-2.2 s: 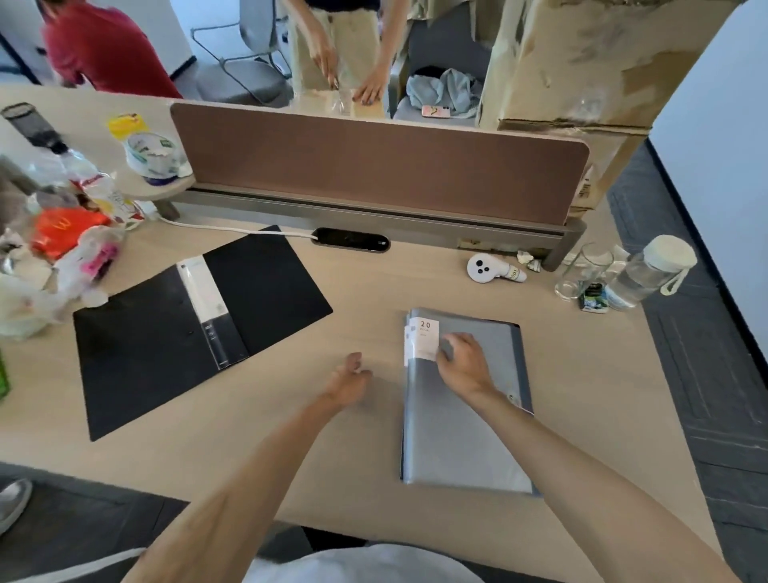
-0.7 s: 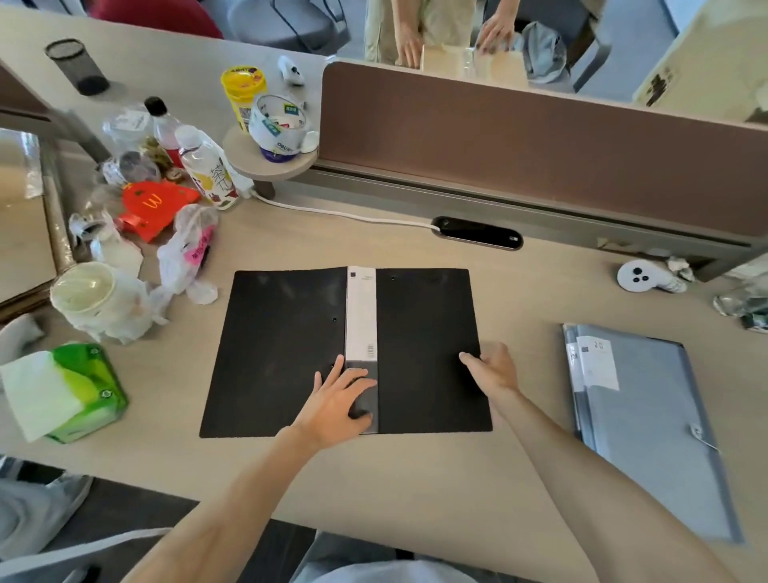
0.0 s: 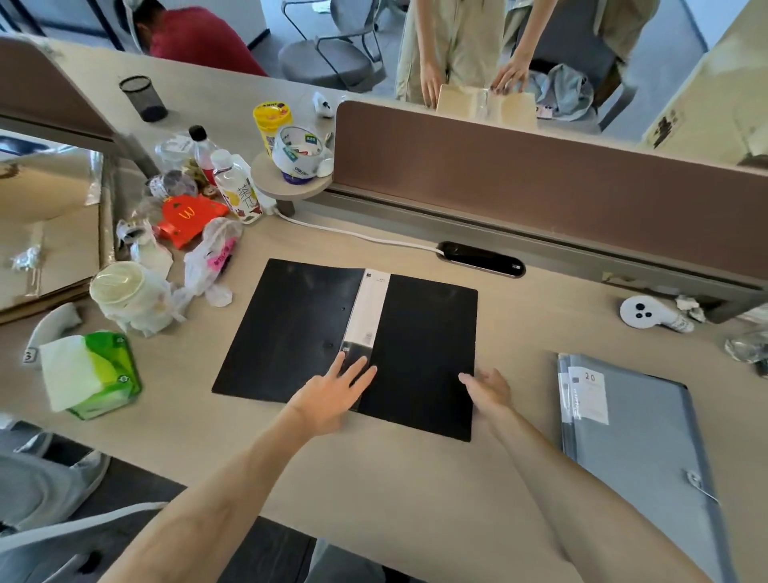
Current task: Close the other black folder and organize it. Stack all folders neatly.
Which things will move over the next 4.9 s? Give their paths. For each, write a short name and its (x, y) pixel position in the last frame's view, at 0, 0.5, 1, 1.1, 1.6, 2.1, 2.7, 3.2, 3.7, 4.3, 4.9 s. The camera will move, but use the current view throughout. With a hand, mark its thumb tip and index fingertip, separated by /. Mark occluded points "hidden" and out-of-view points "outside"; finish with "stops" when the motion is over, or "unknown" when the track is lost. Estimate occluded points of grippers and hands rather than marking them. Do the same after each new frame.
black folder with white spine label: (360, 343) (354, 280) (349, 291) (359, 285) (336, 366) (331, 362) (396, 368) (425, 398) (430, 397) (482, 411) (482, 411)
gray-blue translucent folders with white label: (642, 454) (642, 454) (642, 454) (642, 454) (642, 454) (642, 454) (642, 454) (642, 454) (642, 454) (642, 454) (661, 479)
left hand: (338, 401)/(375, 366) (341, 308)/(351, 278) (297, 276)/(299, 236) (277, 290)/(267, 247) (294, 434)/(307, 397) (305, 393)/(287, 355) (355, 387)/(340, 335) (392, 404)/(363, 356) (399, 394)/(400, 360) (491, 410)/(495, 391) (618, 454)/(590, 432)
right hand: (460, 373)/(472, 378) (452, 271)/(446, 266) (490, 266)/(465, 268) (481, 274)/(458, 277) (412, 333)/(412, 334) (373, 367)/(389, 367) (435, 388)/(455, 370) (461, 404)/(487, 384) (456, 409)/(474, 380) (602, 444)/(604, 429) (695, 480)/(695, 472)

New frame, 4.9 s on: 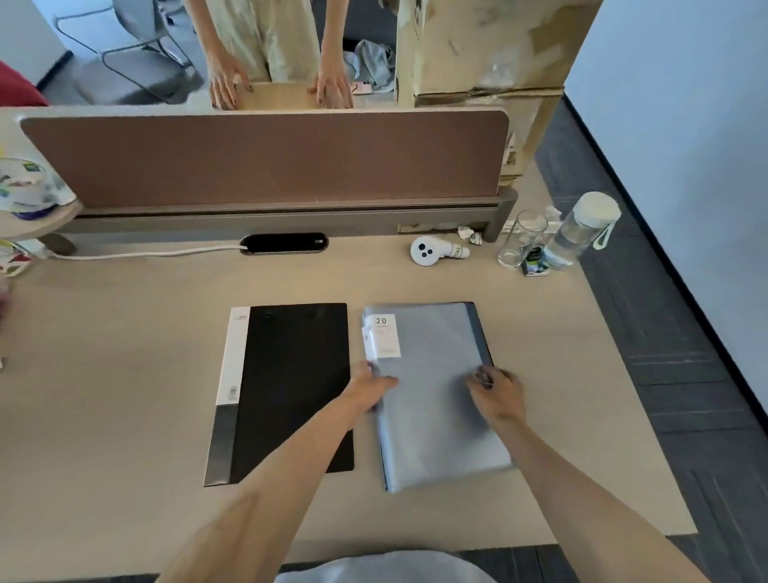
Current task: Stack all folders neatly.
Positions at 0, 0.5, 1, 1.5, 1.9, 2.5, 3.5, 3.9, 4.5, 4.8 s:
black folder with white spine label: (286, 387) (286, 387) (278, 333) (268, 268) (259, 205) (276, 239) (300, 245) (327, 219) hidden hidden
gray-blue translucent folders with white label: (434, 391) (376, 405) (260, 393) (256, 389) (235, 319) (257, 321) (279, 323) (295, 324) (440, 364) (480, 354)
left hand: (397, 382)/(382, 372) (350, 389)/(342, 369) (240, 371)/(230, 357) (237, 366)/(232, 361) (208, 324)/(189, 283) (229, 333)/(220, 286) (255, 353)/(240, 298) (265, 337)/(259, 294) (406, 342)/(382, 328) (441, 340)/(412, 336)
right hand: (468, 381)/(476, 373) (420, 363)/(437, 370) (317, 375)/(340, 369) (304, 358)/(334, 363) (310, 293)/(332, 283) (325, 312)/(347, 288) (346, 312)/(359, 303) (384, 307)/(386, 309) (510, 342)/(509, 348) (522, 327)/(519, 328)

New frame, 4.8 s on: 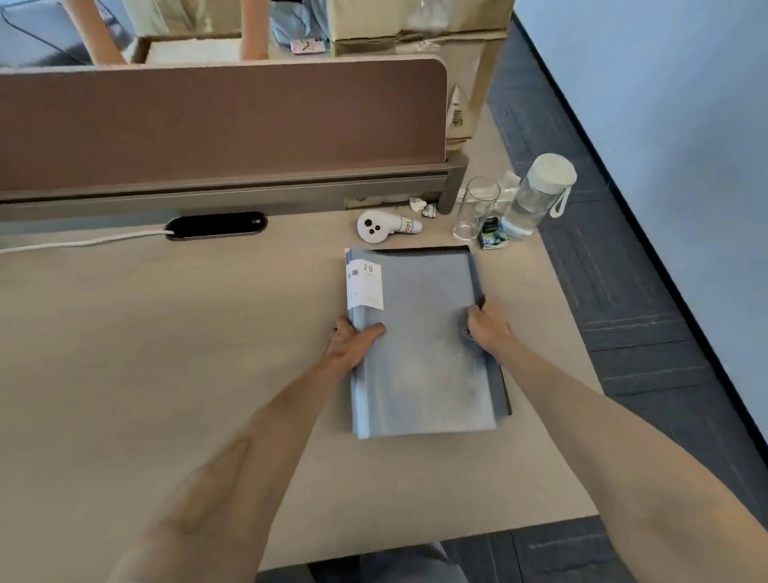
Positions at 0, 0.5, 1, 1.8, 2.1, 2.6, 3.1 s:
gray-blue translucent folders with white label: (422, 340) (418, 320) (418, 314) (416, 310) stops
left hand: (384, 326)/(356, 322) (387, 305)/(359, 305) (386, 302)/(361, 303) (378, 286)/(357, 278) (377, 282)/(356, 271) (382, 282)/(350, 267) (377, 276)/(333, 265)
right hand: (473, 306)/(471, 307) (462, 294)/(462, 295) (455, 285)/(463, 287) (452, 282)/(455, 291) (451, 287)/(454, 291) (455, 282)/(453, 288) (459, 285)/(467, 288)

